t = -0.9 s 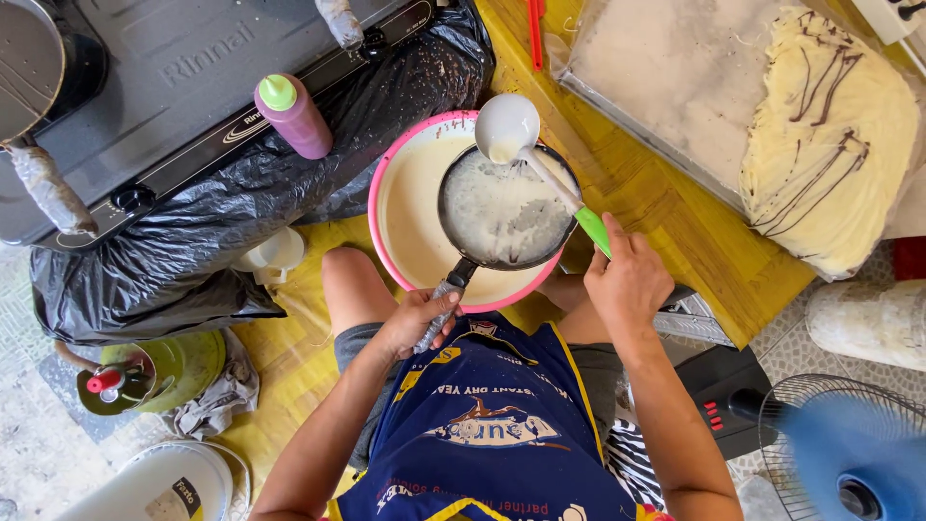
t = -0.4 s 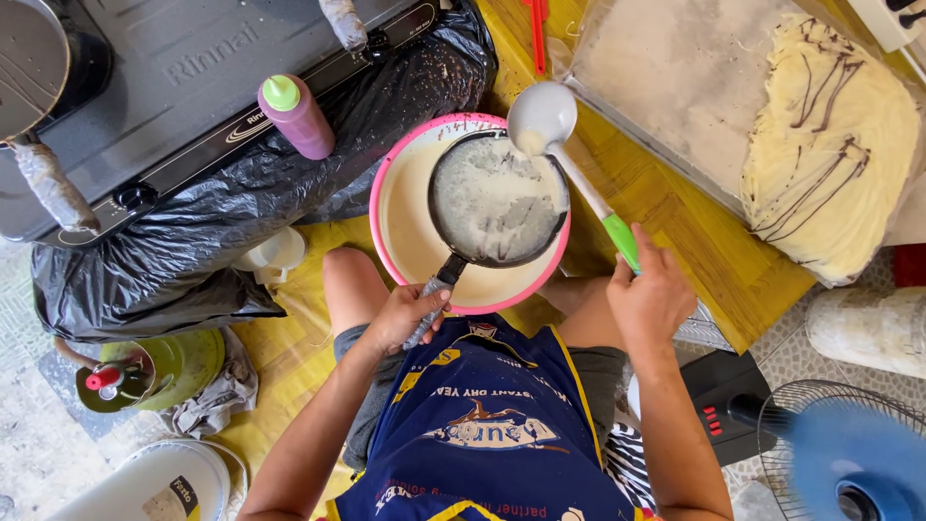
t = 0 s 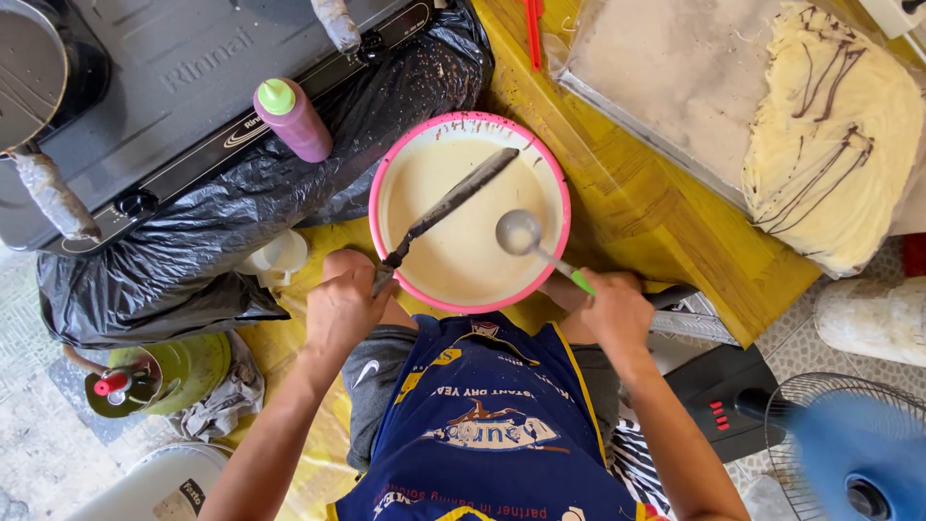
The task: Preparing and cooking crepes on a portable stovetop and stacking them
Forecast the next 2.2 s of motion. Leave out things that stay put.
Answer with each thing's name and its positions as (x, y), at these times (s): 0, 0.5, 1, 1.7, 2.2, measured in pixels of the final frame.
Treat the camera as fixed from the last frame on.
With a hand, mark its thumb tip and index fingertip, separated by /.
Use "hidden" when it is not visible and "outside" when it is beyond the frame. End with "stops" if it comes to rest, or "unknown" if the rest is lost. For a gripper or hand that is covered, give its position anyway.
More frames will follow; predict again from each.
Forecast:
batter-coated crepe pan with wrapped handle: (463, 192) (461, 190) (431, 207) outside outside
ladle with green handle: (544, 253) (517, 279) (480, 294) (312, 359) hidden
dark empty frying pan with wrapped handle: (26, 75) (26, 75) (26, 75) outside (412, 114)
left hand: (395, 284)/(369, 279) (388, 275)/(363, 265) (440, 300)/(435, 309) (89, 177)/(126, 197) (8, 209)/(45, 247)
right hand: (592, 299)/(586, 274) (549, 308)/(536, 289) (316, 260)/(311, 262) (135, 60)/(115, 73) (504, 241)/(454, 279)

